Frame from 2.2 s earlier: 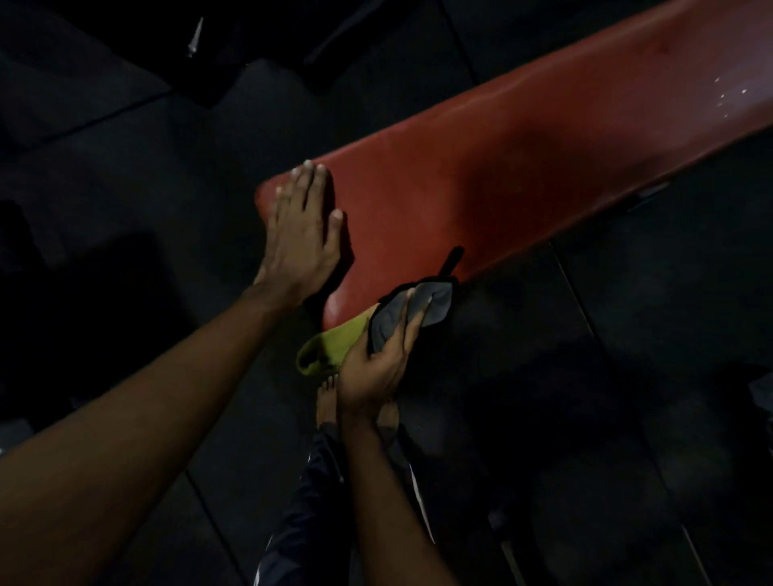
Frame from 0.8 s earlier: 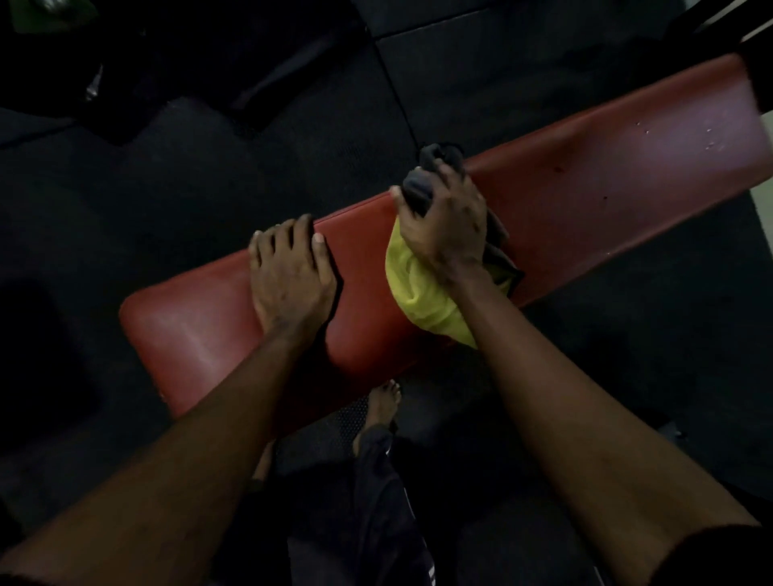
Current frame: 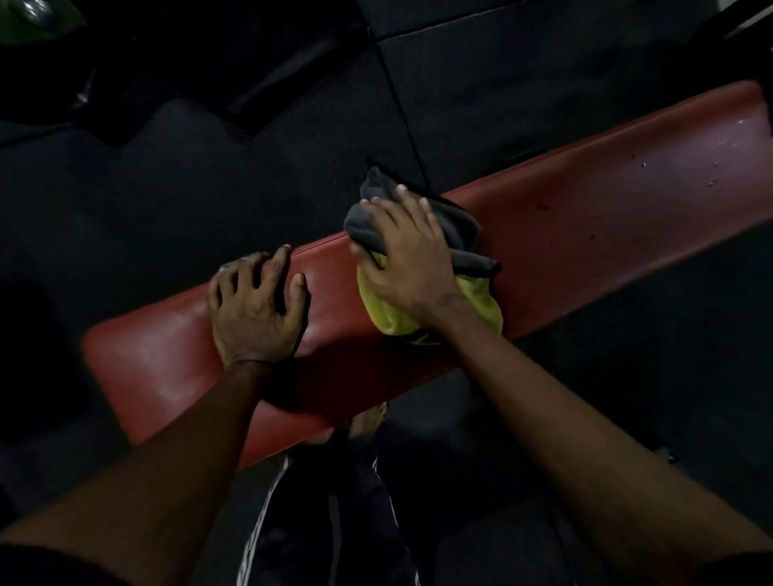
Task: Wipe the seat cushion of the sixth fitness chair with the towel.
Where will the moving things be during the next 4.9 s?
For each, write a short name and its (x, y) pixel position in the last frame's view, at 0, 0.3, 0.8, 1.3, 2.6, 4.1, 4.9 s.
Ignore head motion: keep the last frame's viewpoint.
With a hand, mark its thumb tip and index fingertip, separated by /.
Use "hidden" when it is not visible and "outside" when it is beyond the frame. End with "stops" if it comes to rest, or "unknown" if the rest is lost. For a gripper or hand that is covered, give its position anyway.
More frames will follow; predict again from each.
yellow and grey towel: (423, 260) (468, 248) (493, 264) (503, 330) (542, 266) (536, 213) (567, 257)
left hand: (293, 277)/(274, 251) (293, 276)/(275, 250) (399, 219)/(397, 196) (431, 218)/(418, 191) (420, 252)/(410, 204) (419, 253)/(407, 210) (492, 216)/(485, 172)
right hand: (363, 237)/(380, 201) (437, 200)/(463, 174) (464, 230)/(490, 202) (497, 305)/(530, 295) (520, 243)/(543, 206) (483, 195)/(499, 168) (536, 244)/(549, 204)

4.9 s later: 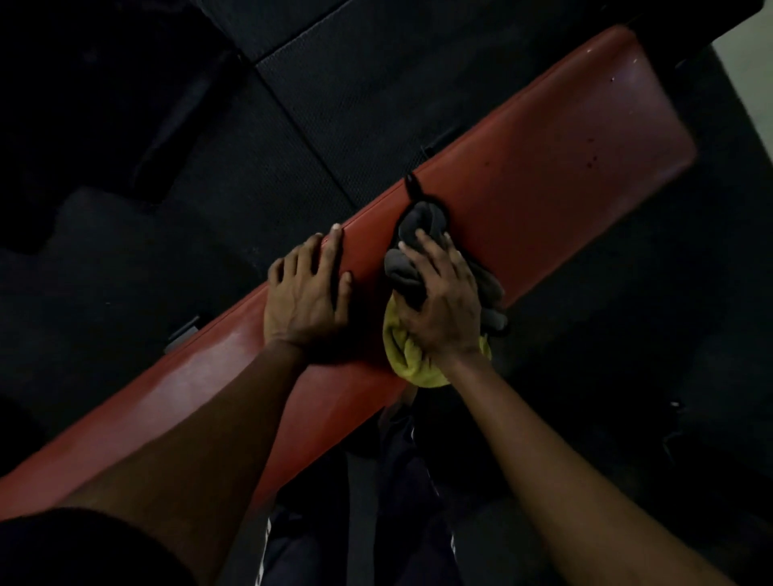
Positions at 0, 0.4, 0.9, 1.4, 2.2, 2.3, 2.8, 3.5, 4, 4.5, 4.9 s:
yellow and grey towel: (435, 295) (455, 264) (484, 314) (496, 309) (499, 241) (500, 236) (499, 195) (506, 163) (526, 157) (537, 164) (552, 234)
left hand: (346, 272)/(329, 227) (344, 275)/(327, 228) (374, 244)/(350, 204) (377, 245)/(348, 204) (381, 246)/(350, 205) (382, 246)/(350, 206) (381, 247)/(349, 208) (379, 249)/(349, 211) (379, 247)/(350, 210) (422, 210)/(393, 177) (465, 174)/(446, 133)
right hand: (399, 290)/(405, 242) (412, 247)/(429, 203) (492, 285)/(525, 269) (485, 299)/(531, 266) (459, 246)/(462, 189) (462, 234)/(459, 179) (446, 177)/(447, 142) (439, 130)/(455, 128) (463, 116)/(483, 119) (482, 139)/(491, 110) (525, 226)/(552, 175)

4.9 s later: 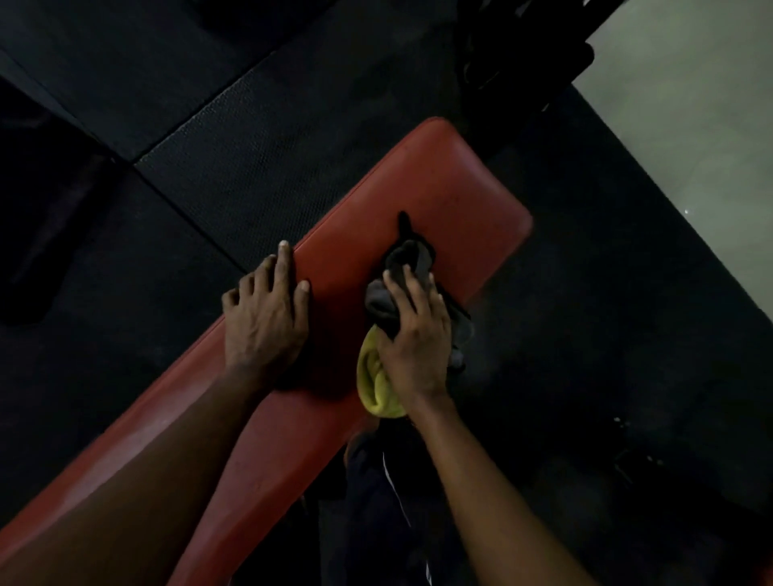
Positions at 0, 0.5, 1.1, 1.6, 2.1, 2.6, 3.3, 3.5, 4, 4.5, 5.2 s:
yellow and grey towel: (406, 326) (412, 317) (450, 312) (463, 301) (456, 260) (409, 231) (392, 231) (422, 199) (432, 190) (457, 208) (488, 223)
left hand: (303, 284)/(278, 246) (306, 283)/(287, 247) (321, 274)/(289, 241) (317, 275)/(288, 242) (316, 278)/(287, 244) (319, 280)/(288, 252) (316, 282)/(290, 256) (317, 279)/(292, 252) (334, 244)/(310, 224) (374, 205)/(346, 187) (413, 178)/(383, 147)
right hand: (379, 321)/(394, 269) (379, 320)/(384, 265) (456, 276)/(487, 264) (466, 270)/(504, 249) (429, 247)/(437, 203) (354, 227)/(347, 190) (327, 232)/(333, 209) (364, 180)/(372, 165) (383, 161)/(392, 141) (422, 179)/(434, 148) (467, 163)/(482, 152)

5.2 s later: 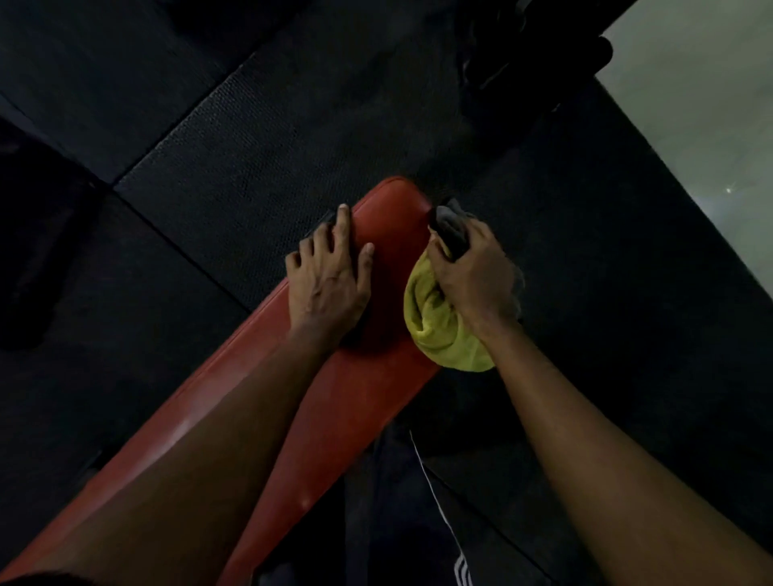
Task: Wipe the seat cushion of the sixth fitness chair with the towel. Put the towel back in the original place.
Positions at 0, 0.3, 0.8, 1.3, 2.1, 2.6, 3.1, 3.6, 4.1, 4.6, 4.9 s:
yellow and grey towel: (452, 296) (461, 294) (471, 317) (472, 349) (488, 271) (432, 223) (422, 220) (416, 213) (439, 208) outside hidden
left hand: (368, 248)/(338, 210) (371, 249)/(343, 206) (375, 252)/(364, 210) (385, 263)/(365, 212) (383, 262)/(362, 214) (380, 262)/(347, 214) (359, 262)/(323, 231) (342, 280)/(314, 246) (347, 270)/(326, 235) outside unknown
right hand: (428, 233)/(449, 212) (443, 237)/(459, 224) (488, 281)/(504, 271) (499, 318)/(498, 313) (451, 219)/(457, 234) (383, 174)/(384, 177) (366, 179)/(364, 167) (353, 186)/(354, 161) (402, 161)/(425, 143) outside unknown

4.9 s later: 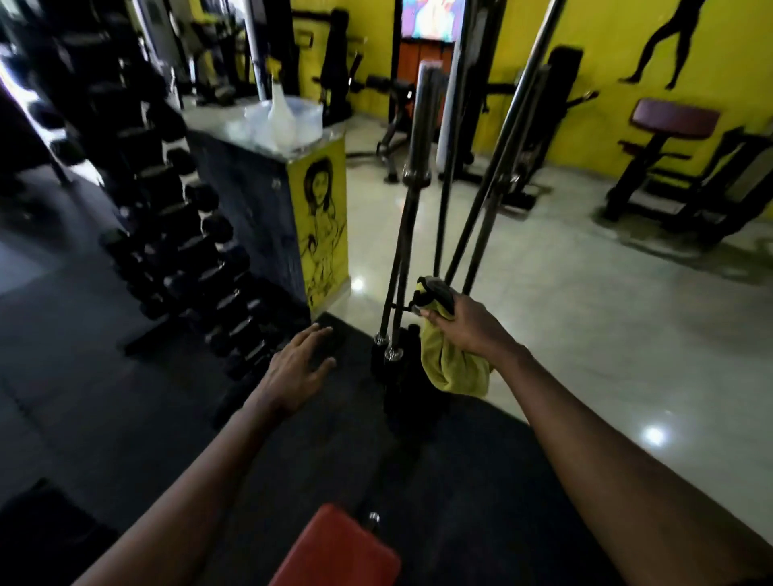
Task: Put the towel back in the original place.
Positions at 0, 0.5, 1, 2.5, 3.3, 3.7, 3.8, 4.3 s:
yellow and grey towel: (452, 341) (595, 216) outside (772, 97) (592, 66) (525, 51) (505, 48) (433, 40)
left hand: (336, 359)/(328, 328) (400, 195)/(396, 148) (532, 153)/(540, 106) (621, 71)/(621, 43) (512, 66)/(505, 46) unknown
right hand: (418, 309)/(426, 283) (590, 145)/(609, 142) outside outside (580, 43)/(576, 38) (509, 33)/(503, 32) unknown

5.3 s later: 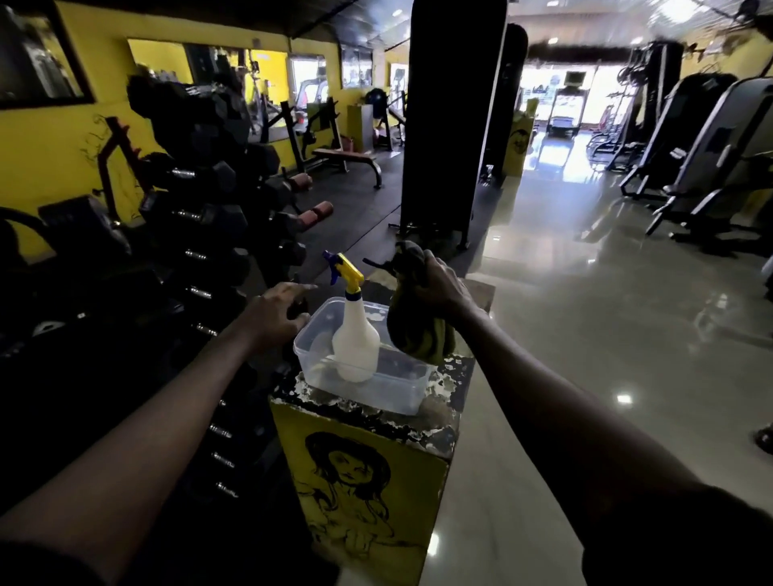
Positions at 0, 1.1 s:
yellow and grey towel: (418, 307) (400, 351)
left hand: (309, 320)/(313, 293) (358, 331)/(367, 321)
right hand: (404, 285)/(416, 269) (395, 314)/(406, 312)

